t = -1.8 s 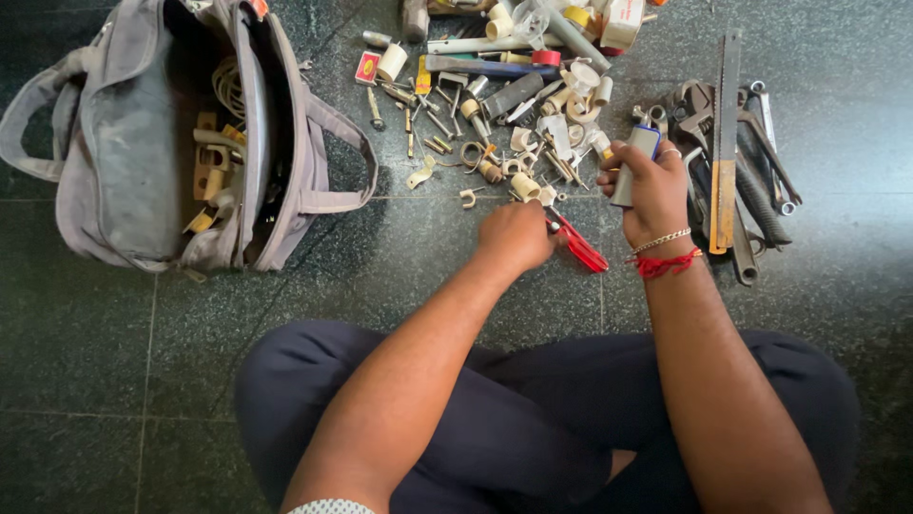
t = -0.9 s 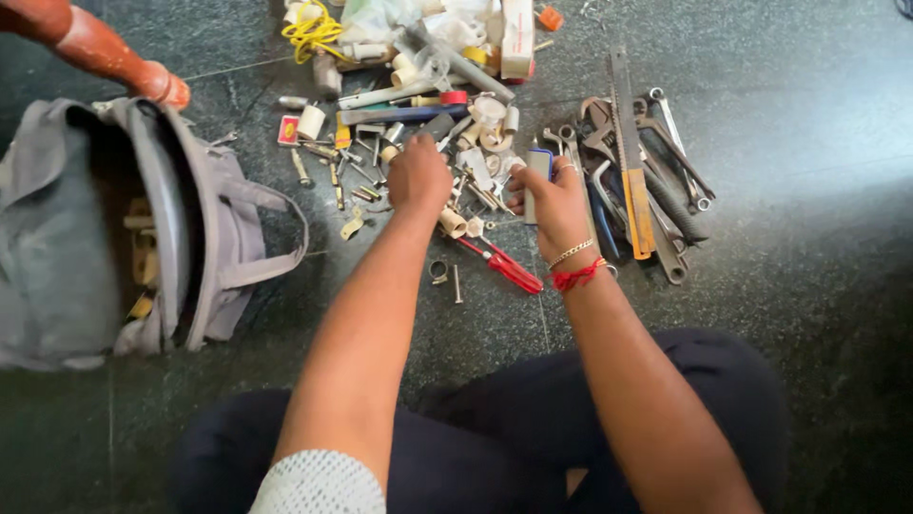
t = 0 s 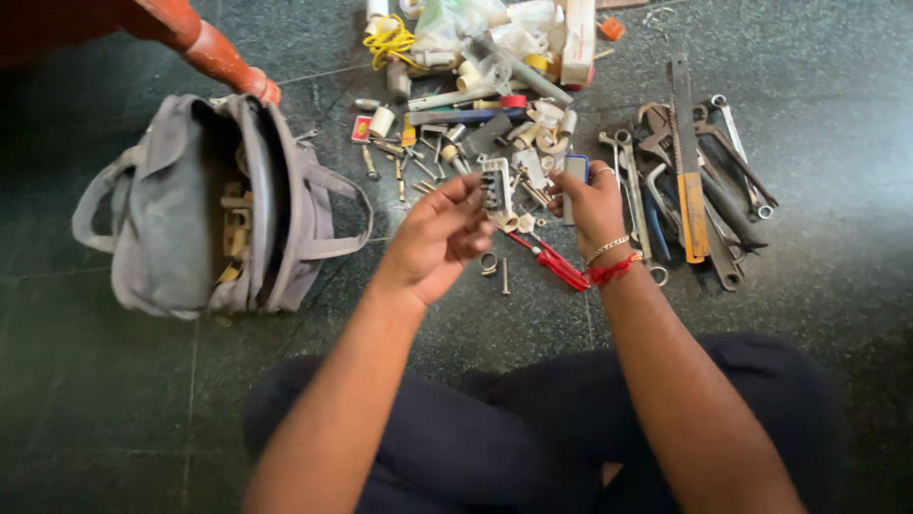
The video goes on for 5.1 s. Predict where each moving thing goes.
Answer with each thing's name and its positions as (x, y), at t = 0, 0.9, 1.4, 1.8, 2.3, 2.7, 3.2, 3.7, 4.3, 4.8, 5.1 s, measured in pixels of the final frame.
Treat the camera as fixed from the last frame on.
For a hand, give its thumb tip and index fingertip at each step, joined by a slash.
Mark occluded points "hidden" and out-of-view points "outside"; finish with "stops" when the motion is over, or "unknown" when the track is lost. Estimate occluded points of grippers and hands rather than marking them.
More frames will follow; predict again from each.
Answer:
blue and grey flat-handled screwdriver: (575, 186) (538, 322) (515, 316) (526, 314) (525, 308) (526, 306) (505, 282) (501, 278) (499, 272) (499, 267) (518, 270)
small white and black electrical switch: (495, 188) (439, 220) (442, 228) (451, 242) (456, 242) (461, 235) (456, 229) (447, 224) stops
left hand: (473, 198)/(484, 186) (427, 236)/(442, 201) (432, 245)/(443, 205) (448, 257)/(460, 219) (460, 258)/(463, 222) (463, 245)/(468, 218) (455, 236)/(460, 213) stops
right hand: (555, 175)/(568, 171) (523, 295)/(511, 308) (500, 271)/(485, 302) (505, 272)/(491, 309) (506, 268)/(496, 299) (503, 271)/(497, 297) (477, 287)/(499, 268) (485, 292)/(500, 243) (485, 289)/(490, 250) (499, 279)/(498, 237) (490, 291)/(515, 260)

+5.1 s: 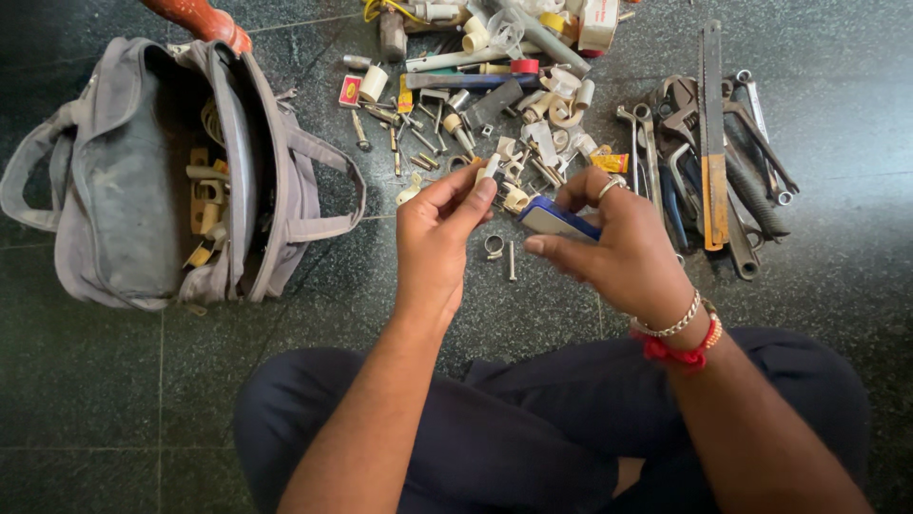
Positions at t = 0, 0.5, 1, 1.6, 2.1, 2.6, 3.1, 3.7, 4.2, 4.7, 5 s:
left hand: (489, 184)/(492, 162) (491, 187)/(494, 164) (479, 188)/(485, 174) (467, 183)/(475, 176) (472, 182)/(479, 170) (478, 183)/(481, 166) (479, 184)/(482, 165) (488, 186)/(491, 170) (466, 179)/(477, 172) stops
right hand: (531, 243)/(557, 213) (527, 250)/(555, 206) (560, 201)/(564, 196) (540, 230)/(535, 194) (533, 231)/(531, 196) (528, 240)/(541, 200) (530, 233)/(540, 211) (520, 246)/(542, 210) (525, 233)/(541, 182) stops

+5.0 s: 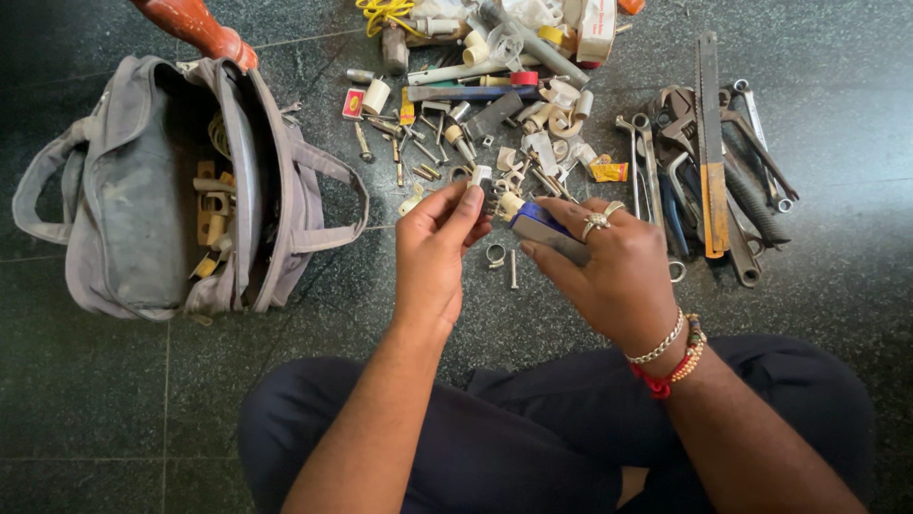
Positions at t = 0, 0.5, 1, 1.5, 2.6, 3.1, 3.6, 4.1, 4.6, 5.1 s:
blue and grey flat-handled screwdriver: (549, 231) (552, 234) (551, 230) (542, 250) (556, 222) (554, 219) (561, 222) (561, 223) (547, 229) (542, 256)
right hand: (528, 247)/(545, 199) (527, 245)/(546, 196) (531, 244)/(551, 211) (539, 228)/(526, 247) (538, 233)/(551, 186) (546, 231)/(547, 193) (550, 232)/(535, 199) (549, 230)/(535, 200) (529, 242)/(541, 193) (533, 236)/(516, 259)

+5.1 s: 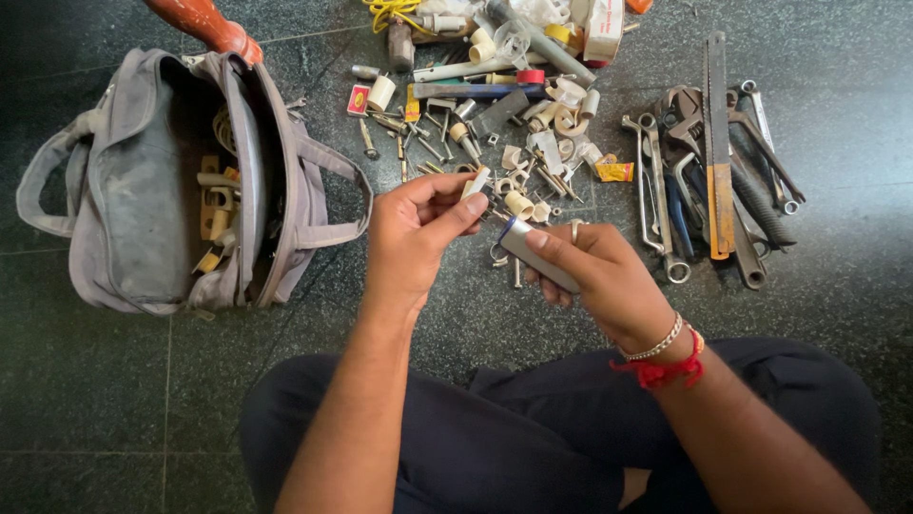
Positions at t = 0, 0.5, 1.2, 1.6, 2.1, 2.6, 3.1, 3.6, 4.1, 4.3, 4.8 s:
blue and grey flat-handled screwdriver: (542, 256) (549, 262) (554, 219) (558, 221) (555, 218) (548, 225) (546, 230) (552, 241) (535, 255) (532, 253) (529, 239)
left hand: (478, 199)/(480, 176) (484, 211)/(484, 181) (461, 185)/(470, 174) (471, 193)/(480, 192) (469, 191)/(481, 190) (466, 189)/(477, 186) (471, 193)/(480, 178) (486, 207)/(487, 175) (482, 201)/(484, 173) stops
right hand: (533, 236)/(516, 259) (546, 226)/(527, 244) (548, 226)/(537, 214) (539, 236)/(545, 192) (542, 230)/(538, 206) (529, 237)/(539, 190) (526, 244)/(534, 195) (536, 246)/(533, 226) (525, 267)/(523, 244) (519, 271)/(515, 243) (537, 236)/(518, 223)

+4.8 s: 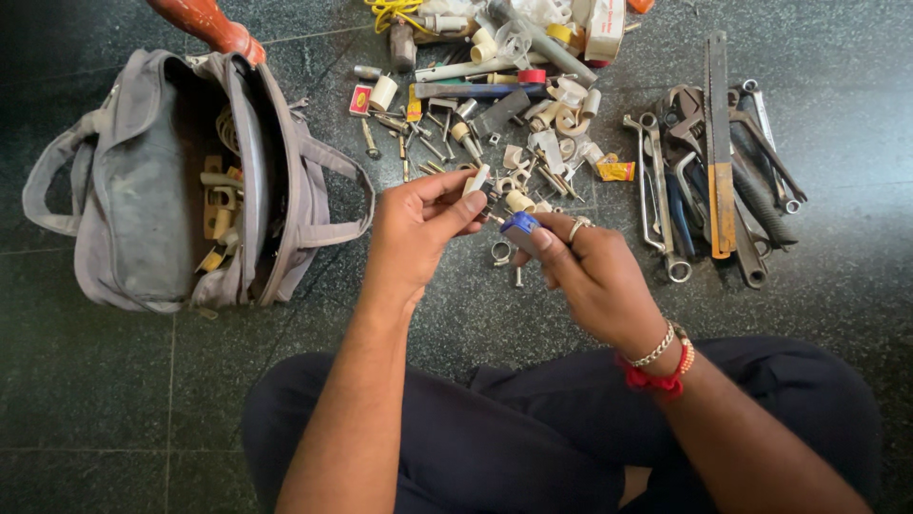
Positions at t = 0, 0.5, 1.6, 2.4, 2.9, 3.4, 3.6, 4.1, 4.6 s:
blue and grey flat-handled screwdriver: (529, 237) (536, 256) (540, 230) (547, 238) (548, 239) (548, 238) (548, 238) (547, 241) (546, 256)
left hand: (480, 198)/(482, 170) (479, 201)/(480, 171) (487, 197)/(488, 166) (486, 199)/(497, 184) stops
right hand: (538, 234)/(518, 221) (544, 222)/(518, 245) (521, 248)/(541, 206) (529, 244)/(535, 208) (528, 245)/(537, 210) (530, 245)/(539, 209) (530, 245)/(539, 209) (527, 246)/(537, 214) (537, 231)/(522, 259)

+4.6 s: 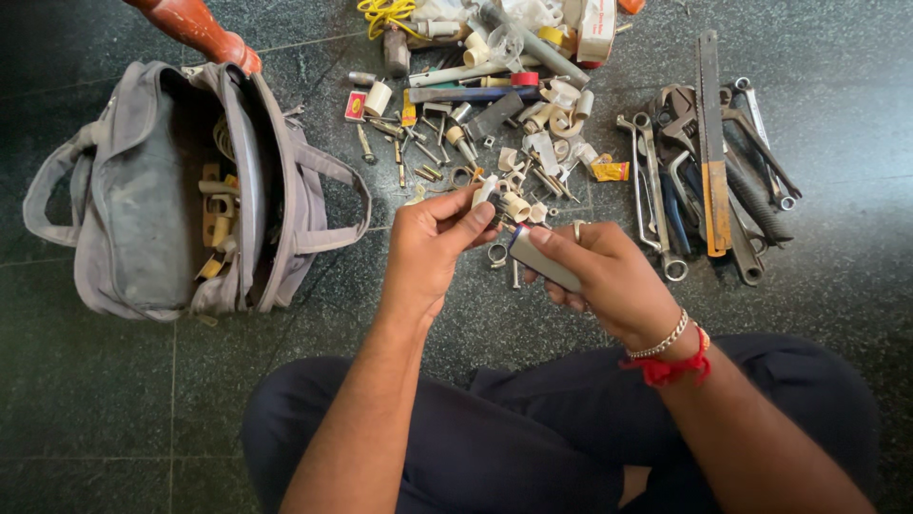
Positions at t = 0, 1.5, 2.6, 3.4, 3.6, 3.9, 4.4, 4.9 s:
blue and grey flat-handled screwdriver: (546, 258) (543, 228) (533, 233) (532, 245) (532, 244) (529, 242) (523, 250) (528, 250)
left hand: (488, 209)/(493, 187) (481, 198)/(492, 198) (480, 200)/(491, 197) (485, 203)/(494, 198) (485, 204)/(493, 194) (488, 201)/(495, 198) (481, 207)/(489, 210) (484, 210)/(492, 210)
right hand: (537, 234)/(522, 263) (544, 239)/(543, 208) (545, 241)/(532, 219) (529, 250)/(529, 223) (528, 249)/(531, 223) (538, 249)/(528, 223) (532, 251)/(521, 230) (532, 258)/(526, 230)

